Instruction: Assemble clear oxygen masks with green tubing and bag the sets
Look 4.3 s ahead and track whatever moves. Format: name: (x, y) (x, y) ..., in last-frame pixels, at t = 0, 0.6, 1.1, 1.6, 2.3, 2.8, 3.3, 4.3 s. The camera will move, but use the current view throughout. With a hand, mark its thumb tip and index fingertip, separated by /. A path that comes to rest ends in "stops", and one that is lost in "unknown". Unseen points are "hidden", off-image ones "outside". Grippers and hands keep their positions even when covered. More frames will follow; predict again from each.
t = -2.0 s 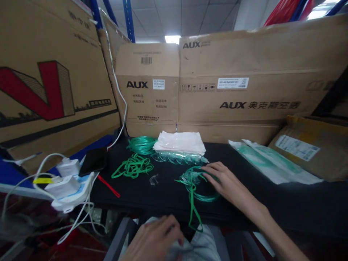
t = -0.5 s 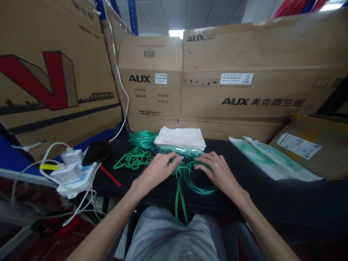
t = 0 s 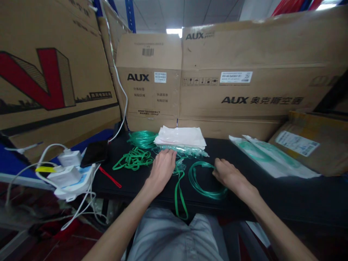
green tubing coil: (208, 180) (216, 178) (178, 136) (143, 136) stops
clear oxygen mask: (177, 166) (177, 167) (177, 167) (177, 167) (185, 167) (195, 170) (199, 170) (202, 170)
green elastic strap: (180, 194) (181, 197) (181, 197) (181, 197) (181, 197) (178, 191) (183, 196) (188, 200)
left hand: (175, 154)/(175, 158) (214, 161)/(207, 156) (168, 127)/(166, 128) (138, 126)/(132, 129) (179, 166)/(183, 161) (187, 162)/(185, 160) (192, 168)/(192, 174) (198, 175)/(195, 180)
right hand: (216, 171)/(215, 170) (216, 159)/(211, 158) (185, 139)/(183, 138) (165, 127)/(163, 126) (189, 171)/(185, 160) (191, 171)/(190, 160) (196, 171)/(195, 160) (199, 175)/(200, 157)

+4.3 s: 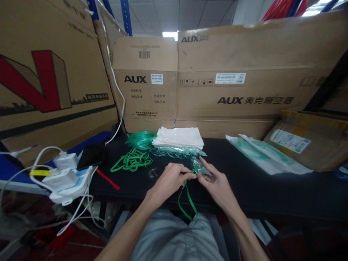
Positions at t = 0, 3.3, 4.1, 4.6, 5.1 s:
clear oxygen mask: (200, 169) (195, 170) (194, 164) (195, 160) (195, 165)
green elastic strap: (186, 199) (137, 159) hidden hidden hidden
right hand: (198, 173)/(198, 157) (196, 162)/(204, 166) (189, 166)/(186, 158) (192, 161)/(191, 155) (192, 161)/(188, 159)

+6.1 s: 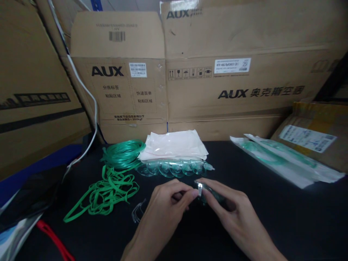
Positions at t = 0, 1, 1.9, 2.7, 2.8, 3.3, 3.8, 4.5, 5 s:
clear oxygen mask: (207, 194) (207, 198) (197, 200) (194, 203) (193, 203) (193, 204) (192, 202) (210, 164) (206, 167)
metal nose clip: (200, 189) (200, 190) (185, 196) (157, 197) (154, 203) (141, 217) (141, 217) hidden hidden
left hand: (196, 191)/(195, 198) (199, 196)/(197, 191) (187, 203)/(193, 190) (162, 199)/(156, 195) (159, 207)/(151, 205) (151, 202)/(152, 194) (151, 195)/(153, 192) (198, 166)/(200, 161) (197, 166)/(199, 161)
right hand: (202, 191)/(194, 182) (203, 191)/(193, 185) (198, 199)/(192, 182) (196, 202)/(188, 188) (196, 202)/(188, 188) (194, 204)/(188, 189) (196, 203)/(188, 189) (218, 164)/(214, 158) (216, 168)/(207, 161)

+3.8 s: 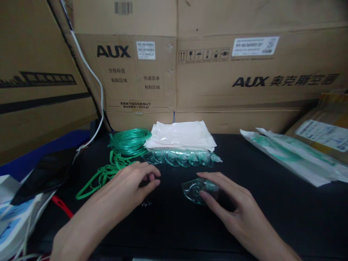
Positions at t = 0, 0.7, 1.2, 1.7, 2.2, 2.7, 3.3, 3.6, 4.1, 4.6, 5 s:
clear oxygen mask: (199, 191) (219, 156) (214, 158) (220, 159) (220, 159) (220, 159) hidden hidden hidden hidden hidden
white and clear packaging bag: (305, 152) (305, 152) (305, 152) (305, 152) (297, 150) (335, 122) (190, 143) (189, 141) (193, 142) (200, 145) (213, 151)
green tubing coil: hidden (333, 146) (333, 146) (333, 146) (293, 141) outside (198, 146) (196, 145) (206, 148) (224, 159) (231, 160)
clear oxygen mask with green strap: hidden hidden hidden hidden hidden hidden hidden (177, 134) (183, 132) (195, 134) (207, 137)
left hand: (157, 181)/(160, 179) (207, 157)/(209, 152) (205, 157)/(207, 152) (208, 159)/(211, 148) (261, 238)/(256, 225) (347, 245)/(325, 223) (217, 150)/(221, 149) (213, 166)/(213, 168) (208, 176)/(205, 173) (209, 171)/(202, 153) (191, 146)/(192, 145)
right hand: (204, 193)/(197, 178) (229, 156)/(223, 150) (225, 160)/(215, 153) (236, 148)/(230, 137) (291, 142)/(297, 149) outside (231, 167)/(217, 164) (261, 162)/(247, 161) (256, 164)/(247, 150) (250, 173)/(239, 159) (253, 169)/(241, 159)

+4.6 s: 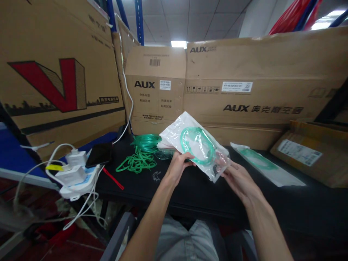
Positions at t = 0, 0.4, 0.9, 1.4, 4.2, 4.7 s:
white and clear packaging bag: (194, 146) (202, 151) (184, 131) (187, 141) hidden hidden
green tubing coil: (197, 146) (204, 150) (239, 154) (261, 151) (204, 182) (204, 182)
clear oxygen mask with green strap: (190, 138) (198, 140) (231, 146) (247, 139) (192, 170) (192, 170)
left hand: (195, 156)/(193, 148) (187, 144)/(189, 145) (167, 127)/(171, 129) (173, 133)/(172, 133) unknown
right hand: (217, 160)/(216, 155) (219, 159)/(217, 156) (255, 158)/(253, 156) (284, 159)/(287, 156) (217, 176)/(212, 174) (217, 176)/(212, 174)

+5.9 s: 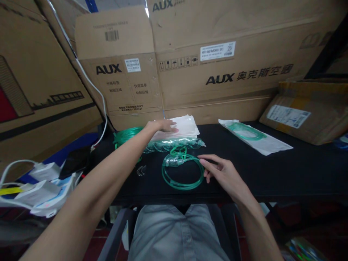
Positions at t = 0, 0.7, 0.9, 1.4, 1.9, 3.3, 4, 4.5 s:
green tubing coil: (183, 172) (182, 173) (183, 176) (183, 186) (179, 186) (191, 174) (215, 175) (205, 156)
clear oxygen mask with green strap: (175, 159) (177, 159) (174, 156) (176, 159) (172, 158) (165, 159) (173, 160) hidden
left hand: (179, 130)/(177, 123) (179, 155)/(178, 149) (183, 157)/(179, 147) (184, 164)/(186, 154) (178, 159)/(176, 158) (172, 158)/(169, 154) (181, 154)/(179, 146) (194, 145)/(199, 141)
right hand: (200, 160)/(197, 158) (190, 161)/(186, 164) (190, 160)/(185, 163) (192, 160)/(183, 162) (188, 160)/(180, 162) (204, 162)/(204, 159) (215, 153)/(213, 149) (206, 141)/(201, 136)

